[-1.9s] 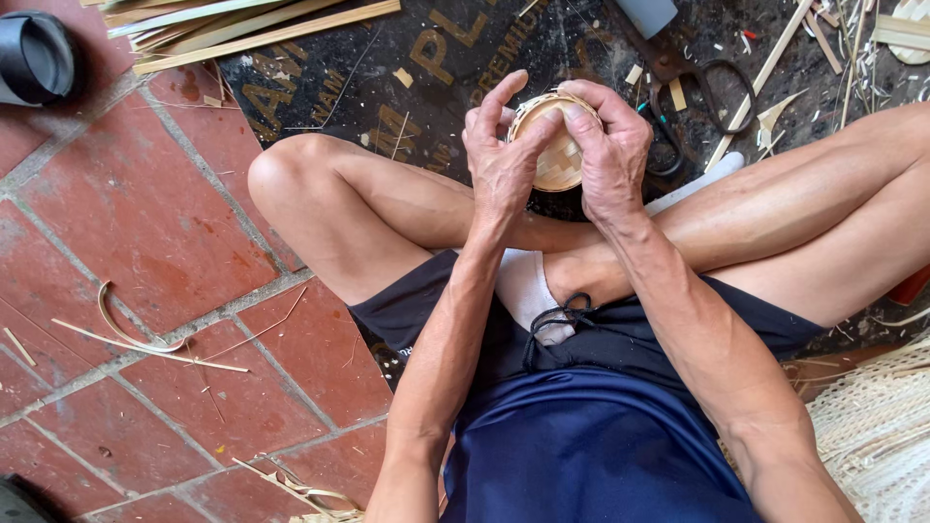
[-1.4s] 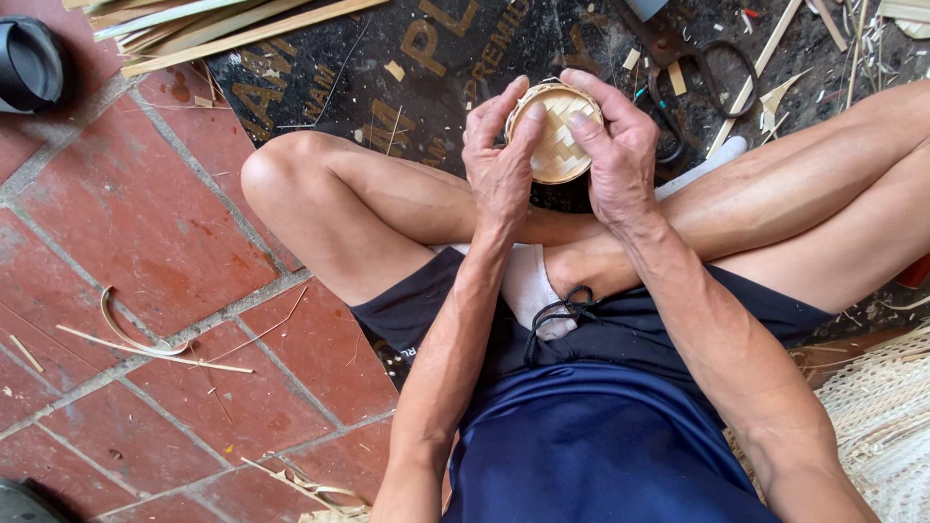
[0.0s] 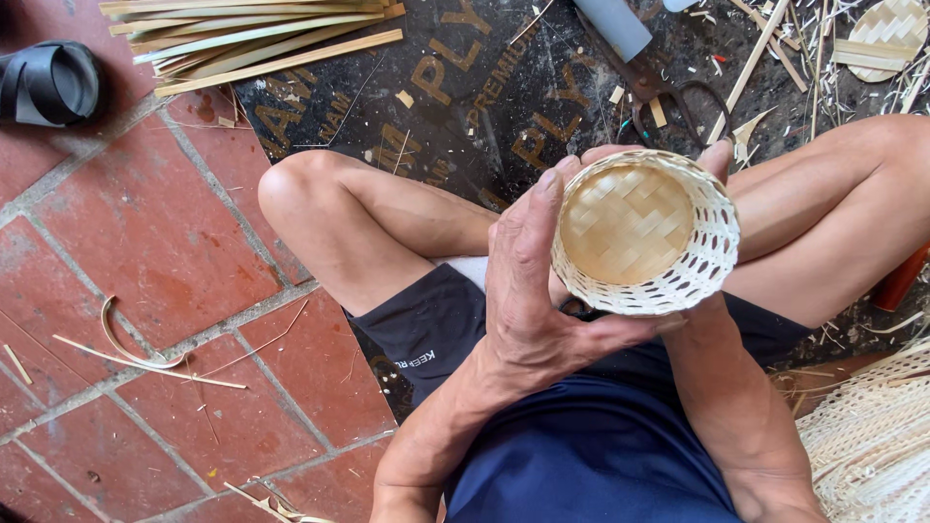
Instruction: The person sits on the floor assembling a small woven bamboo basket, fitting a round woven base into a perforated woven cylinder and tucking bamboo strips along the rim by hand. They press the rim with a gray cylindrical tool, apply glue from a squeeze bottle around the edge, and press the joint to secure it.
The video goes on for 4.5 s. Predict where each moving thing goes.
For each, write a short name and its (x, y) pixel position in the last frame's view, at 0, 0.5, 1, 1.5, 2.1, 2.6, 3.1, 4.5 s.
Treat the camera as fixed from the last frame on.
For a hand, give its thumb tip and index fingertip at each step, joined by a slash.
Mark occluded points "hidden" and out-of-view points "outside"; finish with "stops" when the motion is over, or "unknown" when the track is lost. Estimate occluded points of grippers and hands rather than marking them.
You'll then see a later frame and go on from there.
small woven bamboo basket: (644, 232) (639, 235) (628, 255) (629, 303) (625, 304) (569, 227) (631, 317) (502, 168)
glue squeeze bottle with red nozzle: (680, 3) (680, 3) (680, 3) (680, 3) (680, 3) (680, 3) (680, 3) (655, 162)
left hand: (667, 303)/(564, 188) (677, 309)/(566, 185) (637, 284)/(577, 173) (600, 314)/(549, 226) (600, 307)/(504, 207) (483, 230)/(528, 182) (590, 310)/(484, 229) (434, 206)/(495, 154)
right hand: (731, 145)/(607, 164) (689, 143)/(602, 176) (710, 188)/(612, 177) (629, 267)/(617, 187) (633, 259)/(650, 160) (606, 295)/(688, 126) (668, 287)/(756, 196) (661, 184)/(692, 126)

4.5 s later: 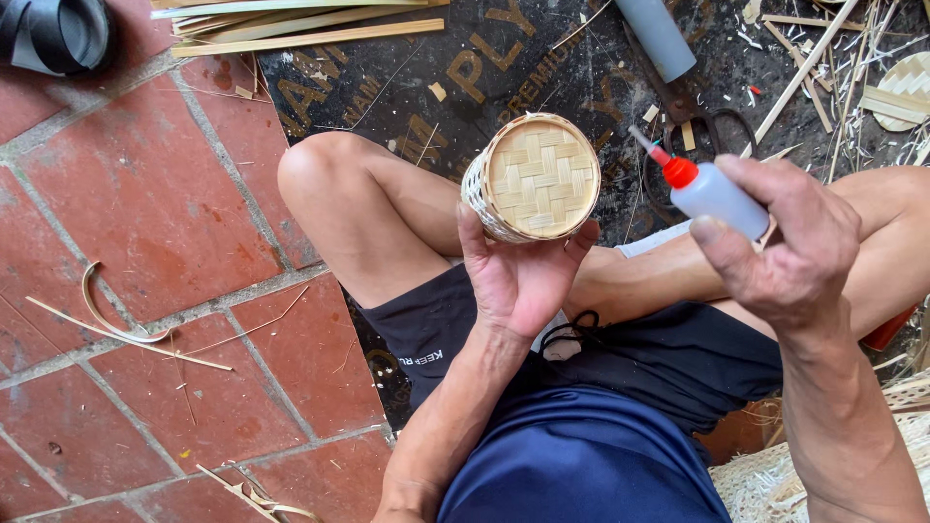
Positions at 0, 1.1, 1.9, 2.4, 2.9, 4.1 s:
small woven bamboo basket: (532, 177) (547, 181) (548, 206) (596, 211) (607, 216) (570, 135)
glue squeeze bottle with red nozzle: (712, 196) (732, 244) (730, 279) (738, 232) (753, 220) (742, 21)
left hand: (461, 209)/(524, 162) (480, 219)/(539, 162) (504, 257)/(521, 177) (513, 224)/(594, 190) (525, 222)/(604, 189) (529, 141)/(521, 131)
right hand: (692, 212)/(732, 160) (711, 239)/(736, 203) (707, 269)/(725, 242) (710, 232)/(736, 189) (734, 216)/(754, 187) (718, 57)/outside

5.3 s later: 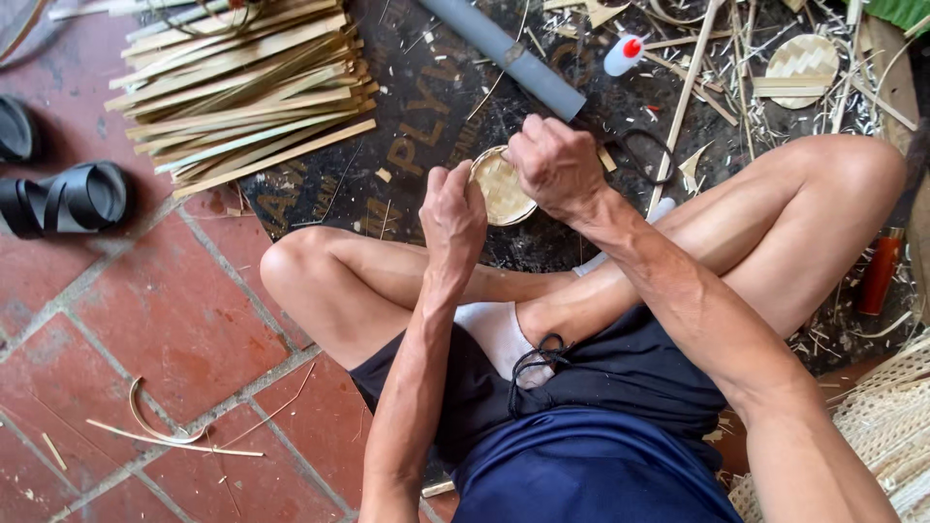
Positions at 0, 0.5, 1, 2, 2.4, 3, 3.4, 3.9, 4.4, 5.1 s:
curled bamboo rim strip: hidden hidden hidden (578, 237) (541, 193) (548, 225) (542, 230) (541, 236) (521, 233) (525, 233)
left hand: (472, 174)/(471, 157) (476, 194)/(469, 181) (481, 193)/(474, 179) (484, 177)/(484, 154) (523, 270)/(526, 253) (515, 240)/(526, 220) (514, 234)/(520, 217) (511, 243)/(518, 231) (505, 255)/(516, 234) (505, 257)/(514, 236)

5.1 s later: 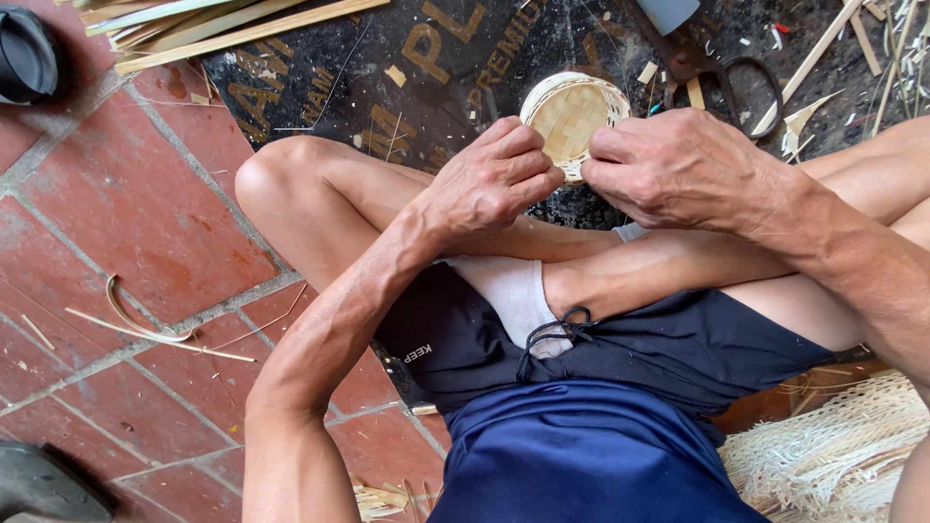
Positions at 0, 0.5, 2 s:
left hand: (540, 199)/(556, 175) (541, 198)/(564, 172) (537, 182)/(562, 156)
right hand: (609, 182)/(613, 174) (601, 173)/(612, 166) (577, 171)/(606, 161)

